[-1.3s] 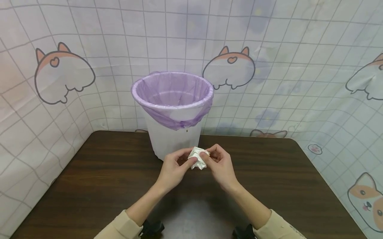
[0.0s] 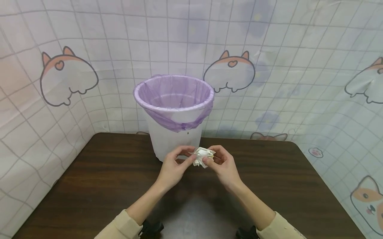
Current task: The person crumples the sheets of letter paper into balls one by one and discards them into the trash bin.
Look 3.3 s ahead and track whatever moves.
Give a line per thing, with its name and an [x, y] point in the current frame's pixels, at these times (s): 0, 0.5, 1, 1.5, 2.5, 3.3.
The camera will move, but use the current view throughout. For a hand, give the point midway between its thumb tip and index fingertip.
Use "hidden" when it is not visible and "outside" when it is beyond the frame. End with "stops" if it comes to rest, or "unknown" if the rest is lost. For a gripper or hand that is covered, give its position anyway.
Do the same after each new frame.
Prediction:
crumpled white paper ball: [203, 157] [208, 155] [210, 152] [216, 141] [210, 94] [184, 91]
left hand: [195, 151] [157, 123] [142, 102] [144, 100] stops
right hand: [203, 154] [209, 151] [212, 148] [218, 139] [212, 93] [188, 87]

